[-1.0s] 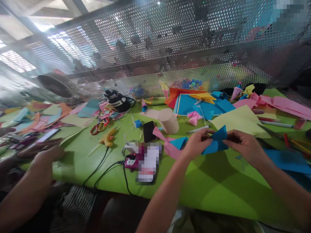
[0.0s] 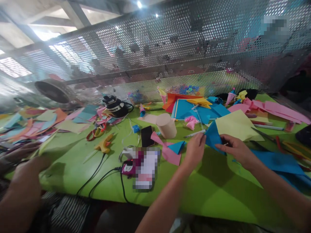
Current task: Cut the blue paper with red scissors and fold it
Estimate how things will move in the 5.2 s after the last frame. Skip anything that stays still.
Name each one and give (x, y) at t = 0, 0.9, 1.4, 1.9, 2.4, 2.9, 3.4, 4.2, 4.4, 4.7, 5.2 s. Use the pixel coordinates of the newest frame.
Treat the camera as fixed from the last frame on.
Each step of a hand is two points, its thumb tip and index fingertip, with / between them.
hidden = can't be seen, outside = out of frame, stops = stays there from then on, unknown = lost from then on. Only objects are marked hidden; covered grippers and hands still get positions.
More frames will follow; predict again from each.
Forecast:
folded blue paper: (214, 138) (205, 131) (206, 132) (207, 131) (212, 134) (202, 128) stops
red scissors: (281, 144) (281, 144) (279, 144) (286, 140) (233, 141) (246, 142) (245, 149) (245, 162) stops
left hand: (207, 137)/(204, 144) (203, 132)/(200, 137) (203, 132)/(201, 137) (203, 132)/(203, 138) (210, 136)/(209, 140) (202, 133)/(202, 133) stops
right hand: (215, 145)/(216, 143) (221, 146)/(223, 147) (294, 152)/(286, 139) (277, 143)/(274, 133) (221, 149)/(226, 132) (241, 149)/(236, 136) unknown

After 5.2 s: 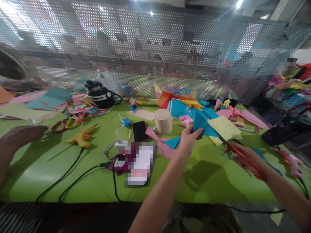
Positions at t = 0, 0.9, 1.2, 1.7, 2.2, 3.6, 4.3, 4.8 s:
folded blue paper: (203, 125) (207, 128) (207, 128) (210, 131) (211, 132) (215, 137) (216, 140) (216, 140)
left hand: (204, 128)/(201, 130) (208, 131)/(204, 134) (208, 131)/(205, 134) (211, 134)/(208, 136) (210, 131)/(208, 135) (211, 132)/(206, 138) (213, 134)/(205, 140) (214, 134)/(204, 141)
right hand: (228, 153)/(225, 151) (228, 152)/(223, 150) (226, 152)/(223, 150) (226, 151)/(221, 146) (226, 151)/(222, 148) (226, 152)/(222, 143) stops

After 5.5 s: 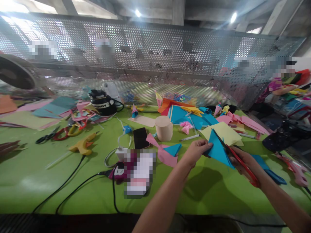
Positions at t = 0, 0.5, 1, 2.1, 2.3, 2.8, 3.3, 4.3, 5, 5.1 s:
folded blue paper: (218, 149) (214, 144) (212, 144) (218, 144) (220, 147) (220, 147) (215, 138) (219, 139) (218, 141) (217, 142)
red scissors: (237, 159) (255, 146) (253, 149) (253, 143) stops
left hand: (216, 143)/(206, 149) (211, 139)/(206, 145) (209, 138)/(205, 144) (210, 143)/(209, 142) (209, 143)/(209, 142) (214, 144)/(209, 141) (206, 139)/(203, 141) (209, 143)/(207, 142) (209, 142)/(208, 138) (212, 143)/(211, 142)
right hand: (226, 156)/(224, 155) (251, 147)/(251, 141) (254, 145)/(251, 144) (218, 143)/(216, 142) (220, 142)/(219, 143) (220, 142)/(219, 142) (220, 143)/(216, 138) (222, 137)/(224, 141) (221, 138)/(221, 142) (220, 140)/(219, 143)

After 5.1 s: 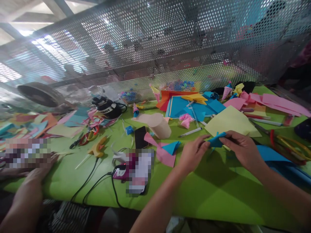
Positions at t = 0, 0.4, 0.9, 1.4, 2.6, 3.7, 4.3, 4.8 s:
folded blue paper: (217, 140) (216, 142) (216, 139) (217, 140) (210, 139) (215, 139) (219, 144) (219, 148)
left hand: (209, 142)/(211, 139) (211, 144)/(212, 148) (207, 140)/(209, 141) (210, 142)/(212, 137) (206, 138)/(206, 137) (206, 140)/(206, 141) (205, 142)/(207, 138) (204, 139)/(205, 138)
right hand: (219, 138)/(220, 141) (220, 138)/(219, 138) (225, 135)/(225, 133) (224, 136)/(223, 135) (224, 141)/(220, 144) (216, 141)/(220, 141) (219, 141)/(220, 137) (223, 143)/(219, 144)

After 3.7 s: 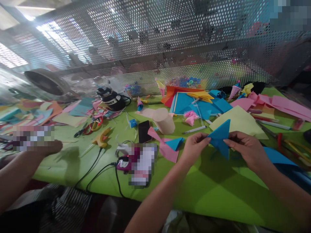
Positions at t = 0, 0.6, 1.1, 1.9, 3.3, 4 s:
folded blue paper: (221, 138) (225, 143) (225, 147) (221, 145) (218, 140) (217, 137)
left hand: (212, 139)/(211, 139) (211, 140)/(213, 137) (210, 138)/(211, 136) (211, 136)/(207, 136) (214, 138)/(212, 147) (214, 140)/(210, 146)
right hand: (223, 140)/(226, 141) (226, 140)/(227, 136) (229, 143)/(225, 143) (228, 141)/(219, 140) (224, 143)/(223, 138) (225, 139)/(226, 144)

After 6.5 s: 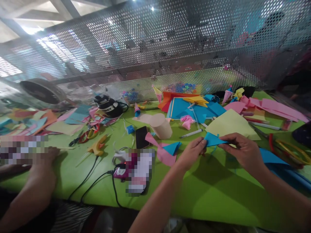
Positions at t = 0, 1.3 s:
right hand: (220, 144)/(220, 140) (223, 137)/(222, 133)

